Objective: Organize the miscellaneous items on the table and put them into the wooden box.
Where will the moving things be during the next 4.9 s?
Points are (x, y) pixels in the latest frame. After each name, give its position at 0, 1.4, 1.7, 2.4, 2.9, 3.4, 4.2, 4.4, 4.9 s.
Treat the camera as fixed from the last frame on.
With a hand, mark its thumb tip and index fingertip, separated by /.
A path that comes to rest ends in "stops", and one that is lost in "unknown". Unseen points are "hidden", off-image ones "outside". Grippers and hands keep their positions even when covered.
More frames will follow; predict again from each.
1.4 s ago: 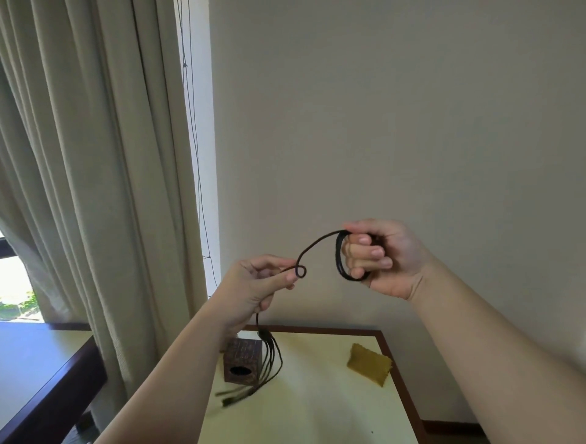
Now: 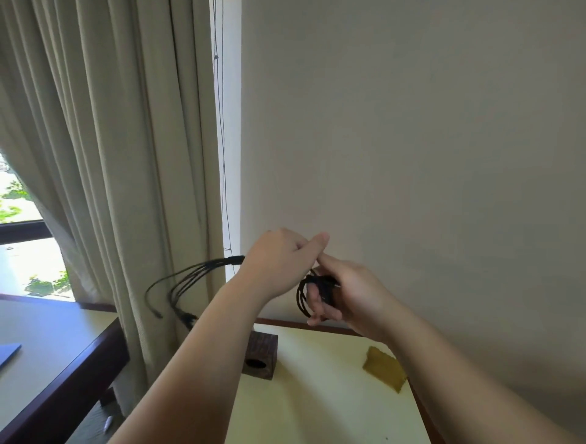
black multi-head charging cable: (316, 291) (317, 378) (310, 429) outside outside outside outside outside outside
left hand: (325, 231)/(296, 267) (306, 361)/(314, 361) (294, 399)/(309, 423) (249, 439)/outside outside outside outside outside outside
right hand: (312, 248)/(306, 297) (313, 357)/(322, 381) (309, 393)/(300, 416) (315, 418)/(316, 442) outside outside outside outside outside

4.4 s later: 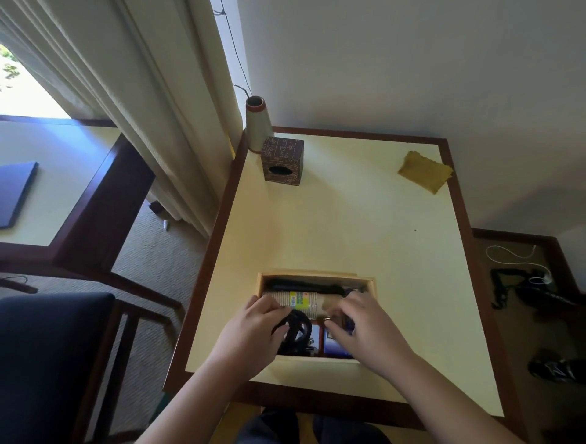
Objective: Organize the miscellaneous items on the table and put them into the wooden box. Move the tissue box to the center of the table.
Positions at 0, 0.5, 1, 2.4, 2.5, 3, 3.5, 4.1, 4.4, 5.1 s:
black multi-head charging cable: (293, 331) (292, 335) (339, 147) stops
light wooden box: (314, 318) (320, 318) (318, 317) (362, 140) stops
dark brown tissue box: (282, 161) (282, 161) (282, 161) (282, 161) (282, 161) (282, 161) (282, 161) (288, 193) (287, 201) (288, 178)
left hand: (286, 325)/(290, 304) (279, 343)/(284, 333) (275, 309)/(256, 290) (339, 141)/(324, 139) (340, 141)/(326, 140) (343, 149)/(329, 131) (270, 146)/(255, 149) (272, 182)/(262, 174) (275, 190)/(264, 181) (280, 213)/(276, 177)
right hand: (326, 321)/(329, 313) (369, 306)/(374, 280) (372, 308)/(372, 296) (402, 128)/(397, 134) (399, 127)/(392, 131) (402, 126)/(403, 122) (293, 163)/(302, 143) (291, 191)/(312, 168) (289, 195)/(305, 174) (286, 210)/(289, 177)

